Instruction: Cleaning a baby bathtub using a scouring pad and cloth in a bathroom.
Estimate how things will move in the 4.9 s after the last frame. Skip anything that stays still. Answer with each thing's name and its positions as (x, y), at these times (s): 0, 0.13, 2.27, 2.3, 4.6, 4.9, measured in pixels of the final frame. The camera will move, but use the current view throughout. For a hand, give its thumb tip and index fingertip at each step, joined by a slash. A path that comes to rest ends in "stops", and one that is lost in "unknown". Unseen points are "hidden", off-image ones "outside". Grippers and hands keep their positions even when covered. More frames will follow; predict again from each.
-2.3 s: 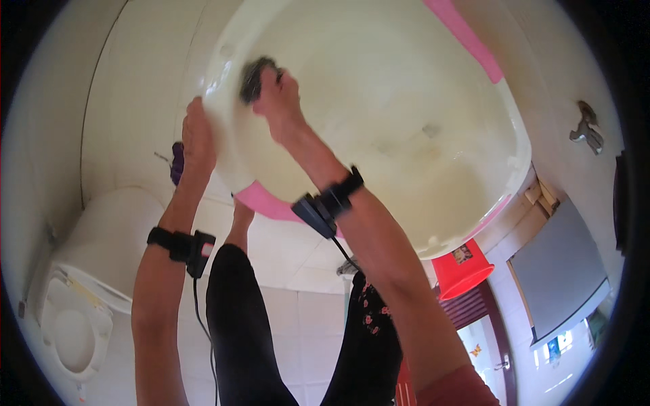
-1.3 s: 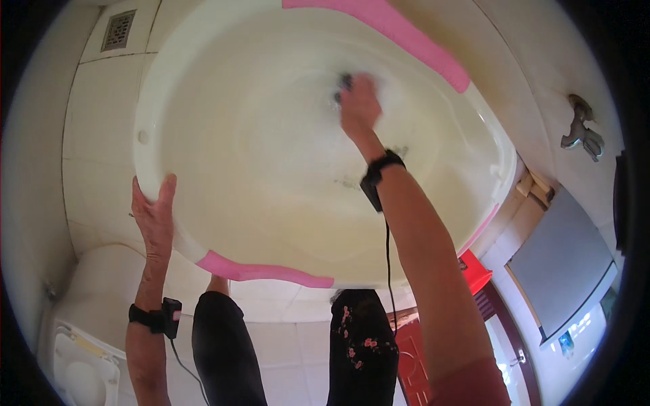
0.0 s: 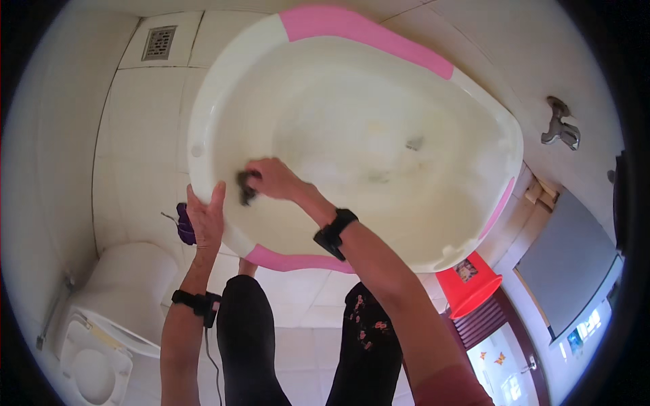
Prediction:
white baby bathtub with pink trim: (350, 145) (354, 145) (358, 147) (355, 146) (362, 176) (372, 177)
gray steel wool scouring pad: (247, 186) (287, 66) (386, 56) (371, 45) (348, 245) (396, 246)
left hand: (223, 183)/(210, 181) (236, 175)/(223, 172) (213, 173)/(201, 173) (216, 172)/(206, 172) (155, 163)/(165, 161) (168, 155)/(179, 154)
right hand: (247, 171)/(250, 166) (311, 77)/(311, 78) (395, 60)/(399, 56) (374, 47)/(377, 42) (348, 245)/(351, 244) (394, 248)/(402, 242)

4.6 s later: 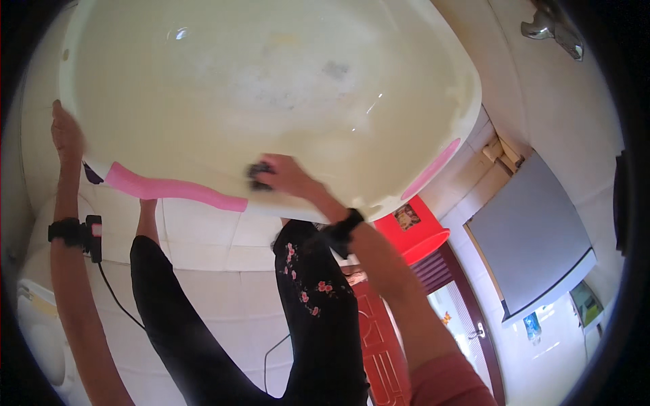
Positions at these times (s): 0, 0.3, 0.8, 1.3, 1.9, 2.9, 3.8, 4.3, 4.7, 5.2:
white baby bathtub with pink trim: (269, 86) (274, 80) (244, 84) (238, 60) (210, 68) (207, 65) (222, 38) (276, 39) (290, 65) (296, 68)
gray steel wool scouring pad: (260, 177) (323, 181) (344, 154) (191, 102) (242, 163) (145, 137) (87, 126) outside (450, 67) (335, 157)
left hand: (59, 104)/(71, 100) (65, 91)/(79, 88) (65, 84)/(76, 83) (82, 61)/(100, 82) (72, 72)/(90, 87) (84, 84)/(102, 79) (81, 138)/(111, 134) (116, 129)/(119, 119) (105, 132)/(107, 128) (114, 132)/(128, 138)
right hand: (259, 177)/(266, 175) (321, 183)/(332, 177) (343, 153)/(349, 146) (188, 98)/(199, 98) (235, 165)/(246, 158) (139, 138)/(147, 124) (96, 121)/(95, 117) outside (452, 70)/(457, 77) (345, 154)/(349, 153)

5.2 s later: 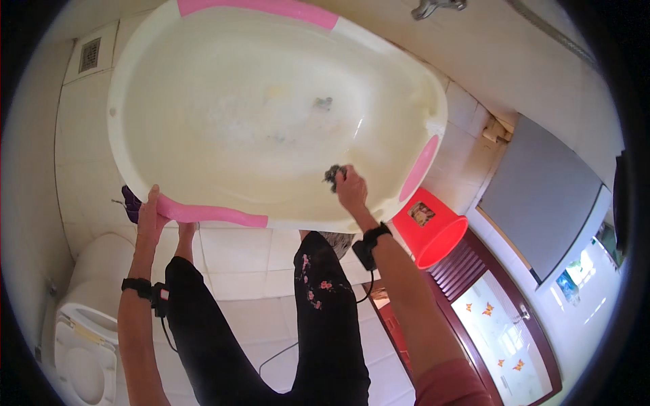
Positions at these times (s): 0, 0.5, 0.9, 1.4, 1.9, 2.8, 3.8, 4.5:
white baby bathtub with pink trim: (274, 117) (246, 107) (237, 98) (234, 111) (224, 112) (216, 121) (256, 121) (253, 124)
gray steel wool scouring pad: (335, 177) (346, 94) (211, 85) (277, 95) (336, 110) (219, 60) (323, 184) (331, 196)
left hand: (153, 185)/(164, 190) (150, 196)/(162, 202) (159, 193)/(171, 201) (159, 191)/(171, 198) (160, 195)/(171, 198) (160, 197)/(168, 198) (158, 186)/(171, 190) (172, 185)/(180, 189)
right hand: (342, 172)/(347, 171) (341, 104)/(351, 100) (219, 94)/(217, 88) (343, 117)/(349, 119) (328, 107)/(341, 105) (217, 68)/(218, 58) (324, 187)/(325, 184) (327, 197)/(325, 196)

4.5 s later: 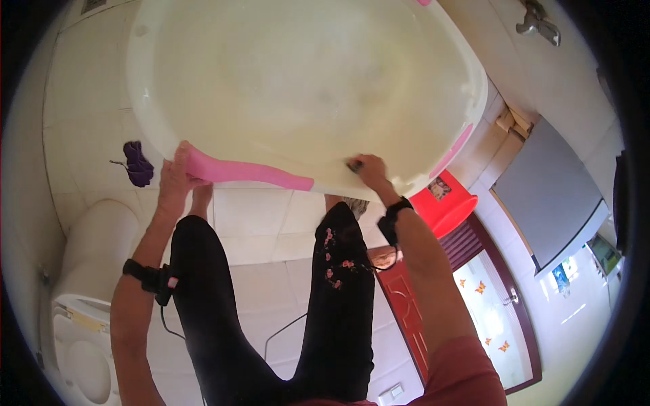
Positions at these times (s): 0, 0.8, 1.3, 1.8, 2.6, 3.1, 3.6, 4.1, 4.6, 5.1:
white baby bathtub with pink trim: (305, 79) (311, 82) (320, 84) (328, 84) (364, 102) (361, 122) (359, 117) (381, 119) (398, 136) (450, 202)
gray steel wool scouring pad: (354, 164) (275, 158) (398, 163) (403, 190) (427, 186) (443, 211) (437, 143) (412, 208) (394, 210) (459, 212)
left hand: (186, 148)/(192, 153) (172, 145)/(175, 148) (230, 160)/(229, 164) (270, 162)/(267, 162) (283, 171)/(288, 164) (286, 185)/(290, 172) (291, 196)/(288, 181) (296, 181)/(294, 169) (308, 173)/(306, 164) (445, 199)/(419, 182)
right hand: (350, 165)/(347, 164) (284, 162)/(280, 155) (398, 171)/(397, 164) (410, 195)/(413, 185) (426, 195)/(432, 188) (441, 210)/(439, 207) (436, 144)/(437, 146) (412, 210)/(421, 199) (392, 215)/(405, 205) (456, 215)/(466, 208)

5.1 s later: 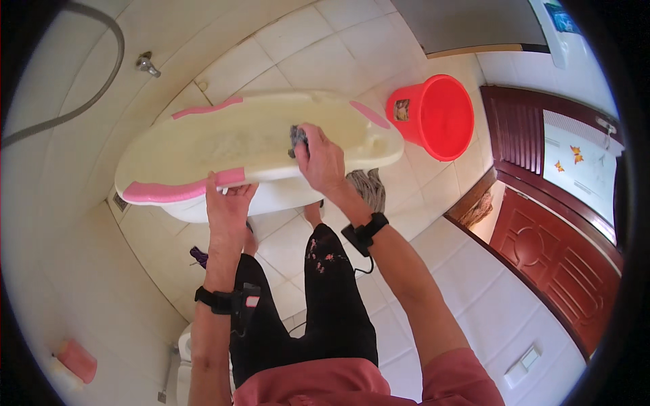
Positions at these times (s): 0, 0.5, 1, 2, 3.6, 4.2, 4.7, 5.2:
white baby bathtub with pink trim: (259, 152) (302, 111) (295, 116) (290, 161) (244, 161) (252, 157) (266, 151) (270, 143)
gray steel wool scouring pad: (298, 140) (328, 87) (327, 114) (309, 140) (318, 78) (331, 80) (326, 84) (341, 90)
left hand: (214, 172)/(229, 169) (249, 114)/(262, 114) (283, 159)/(272, 149) (253, 196)/(257, 179) (177, 157)/(174, 146) (173, 173)/(170, 163) (218, 136)/(216, 128) (214, 127)/(207, 124)
right hand: (301, 144)/(305, 129) (332, 83)/(337, 78) (329, 118)/(335, 104) (318, 140)/(321, 126) (303, 82)/(313, 74) (334, 83)/(342, 79) (328, 85)/(336, 79) (344, 92)/(349, 89)

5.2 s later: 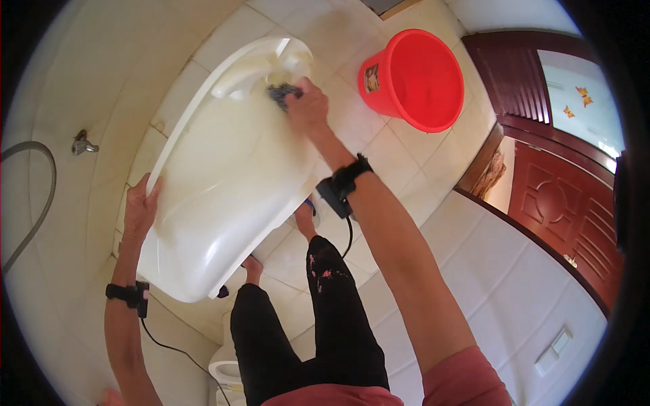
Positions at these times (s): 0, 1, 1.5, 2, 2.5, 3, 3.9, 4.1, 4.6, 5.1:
white baby bathtub with pink trim: (225, 178) (226, 185) (217, 186) (198, 195) (206, 193) (207, 221) (229, 247) (234, 260) (227, 261) (179, 311)
gray steel wool scouring pad: (283, 95) (246, 85) (269, 195) (249, 177) (254, 131) (218, 111) (207, 228) (205, 198) (226, 112) (300, 103)
left hand: (162, 184)/(158, 180) (154, 199)/(152, 191) (158, 181)/(153, 177) (136, 225)/(136, 232) (136, 237)/(138, 236) (139, 246)/(147, 247) (172, 256)/(163, 242) (177, 246)/(167, 236) (149, 323)/(139, 283) (105, 360)/(103, 327)
right hand: (287, 97)/(293, 90) (255, 100)/(258, 87) (275, 211)/(279, 197) (254, 191)/(261, 183) (262, 150)/(267, 138) (235, 126)/(244, 110) (236, 223)/(219, 208) (212, 187)/(199, 174) (256, 101)/(251, 94) (320, 98)/(320, 88)

